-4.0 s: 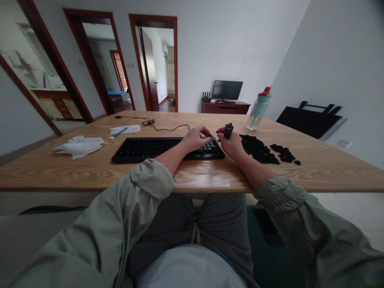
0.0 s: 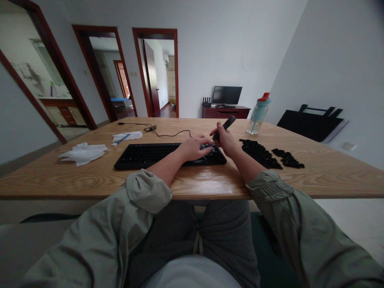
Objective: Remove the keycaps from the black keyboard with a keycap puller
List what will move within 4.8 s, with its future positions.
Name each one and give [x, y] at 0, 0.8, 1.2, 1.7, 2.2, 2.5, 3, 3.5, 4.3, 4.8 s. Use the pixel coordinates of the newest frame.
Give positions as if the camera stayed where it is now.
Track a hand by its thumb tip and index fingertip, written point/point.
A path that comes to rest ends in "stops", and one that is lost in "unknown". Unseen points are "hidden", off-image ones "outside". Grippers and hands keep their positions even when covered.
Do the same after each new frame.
black keycap puller: [224, 126] [223, 127] [224, 128] [223, 127] [222, 128] [220, 129] [223, 127] [231, 131] [230, 129] [235, 136]
left hand: [211, 148]/[212, 147] [212, 154]/[213, 151] [214, 155]/[217, 149] [210, 152]/[208, 148] [209, 149]/[207, 145] [207, 147]/[206, 145] [207, 150]/[209, 148] [200, 147]/[202, 147] stops
right hand: [218, 120]/[212, 135] [217, 122]/[213, 136] [219, 121]/[215, 136] [218, 121]/[215, 136] [219, 119]/[214, 136] [217, 121]/[213, 138] [216, 123]/[216, 136] [221, 130]/[224, 137] [221, 130]/[223, 130] [227, 132]/[228, 137]

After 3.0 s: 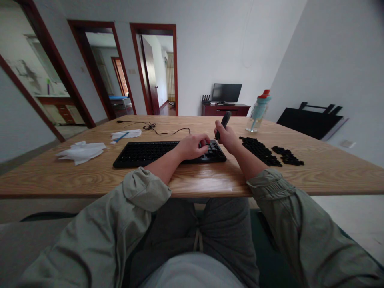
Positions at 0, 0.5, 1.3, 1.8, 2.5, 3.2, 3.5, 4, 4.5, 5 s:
black keycap puller: [223, 125] [230, 129] [230, 127] [235, 133] [234, 135] stops
left hand: [206, 148]/[209, 145] [200, 145]/[201, 145] [199, 143]/[200, 143] [198, 143]/[199, 143] [205, 147]/[207, 146] [214, 149]/[214, 149] [213, 148]/[213, 150] [214, 149]/[213, 152] [216, 149]/[215, 150] [216, 148]/[215, 139]
right hand: [215, 120]/[216, 134] [221, 127]/[224, 135] [220, 128]/[223, 128] [227, 130]/[228, 134] [226, 134]/[227, 137] [226, 132]/[227, 135] [226, 133]/[227, 135] [225, 136]/[226, 136] [227, 139]/[228, 141] [224, 138]/[225, 139]

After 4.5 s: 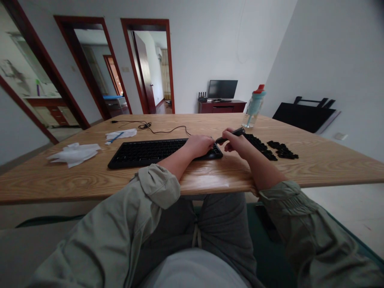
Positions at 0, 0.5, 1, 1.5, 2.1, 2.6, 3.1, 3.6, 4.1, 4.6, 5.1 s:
black keycap puller: [230, 136] [229, 134] [228, 136] [222, 143] [221, 140] [226, 138] [224, 139] [225, 139] [218, 140] [222, 133] [222, 134]
left hand: [212, 146]/[211, 147] [212, 145]/[211, 136] [202, 139]/[204, 137] [204, 143]/[205, 142] [208, 146]/[212, 145] [209, 145]/[209, 146] [209, 144]/[211, 143] [208, 145]/[210, 146] stops
right hand: [222, 136]/[223, 137] [220, 134]/[221, 136] [212, 142]/[214, 140] [210, 143]/[213, 144] [209, 141]/[215, 146] [212, 137]/[214, 138] [211, 137]/[212, 137] [211, 141]/[217, 145] [207, 141]/[211, 144] [209, 135]/[212, 143] [210, 133]/[212, 143]

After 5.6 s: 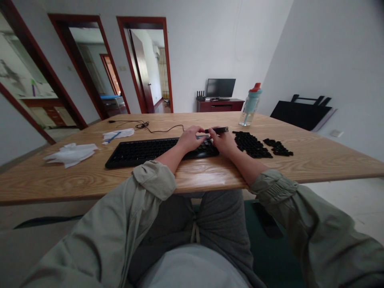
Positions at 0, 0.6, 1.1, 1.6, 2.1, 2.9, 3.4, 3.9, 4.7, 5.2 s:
black keycap puller: [217, 130] [215, 125] [206, 123] [207, 123] [207, 122] [209, 124] [210, 124] [215, 115] [195, 118] [173, 115]
left hand: [205, 137]/[204, 133] [207, 140]/[207, 135] [205, 141]/[202, 138] [210, 147]/[203, 142] unknown
right hand: [209, 129]/[208, 132] [209, 122]/[213, 130] [200, 109]/[201, 121] [201, 108]/[205, 120] [200, 107]/[202, 117] [204, 107]/[204, 116] [206, 106]/[205, 115] [213, 98]/[205, 106] [201, 104]/[196, 116] [211, 142]/[209, 141]

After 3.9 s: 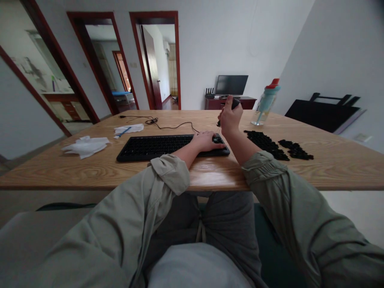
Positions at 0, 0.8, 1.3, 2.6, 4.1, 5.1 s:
black keycap puller: [229, 112] [207, 114] [184, 111] [175, 106] [190, 115] [213, 124]
black keyboard: [173, 146] [173, 146] [173, 146] [173, 146] [172, 147] [161, 149]
black keycap: hidden hidden [220, 137] [317, 160] stops
left hand: [227, 147]/[216, 138] [208, 120]/[205, 116] [185, 116]/[182, 112] [185, 106]/[181, 110] [196, 118]/[195, 120] [214, 129]/[215, 126]
right hand: [228, 93]/[218, 101] [215, 99]/[208, 112] [222, 140]/[220, 139] [319, 163]/[321, 163] [210, 125]/[213, 133] [212, 117]/[209, 126]

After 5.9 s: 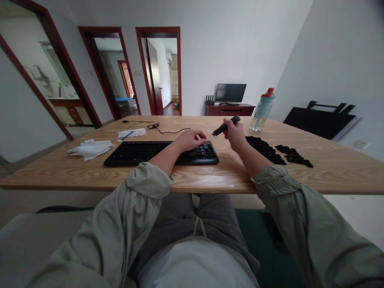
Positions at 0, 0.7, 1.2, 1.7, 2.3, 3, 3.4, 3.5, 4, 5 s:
black keycap puller: [226, 126] [221, 129] [221, 129] [220, 129] [220, 129] [219, 133] [218, 134] [218, 134] [216, 133] [215, 135]
left hand: [206, 141]/[205, 140] [206, 142]/[204, 141] [204, 144]/[204, 143] [205, 148]/[205, 147] stops
right hand: [223, 117]/[224, 126] [217, 122]/[220, 131] [217, 122]/[220, 132] [214, 123]/[220, 134] [216, 123]/[219, 134] [215, 131]/[215, 134] [212, 135]/[212, 136] [212, 135]/[212, 137] [209, 135]/[210, 133] [207, 137]/[207, 134]

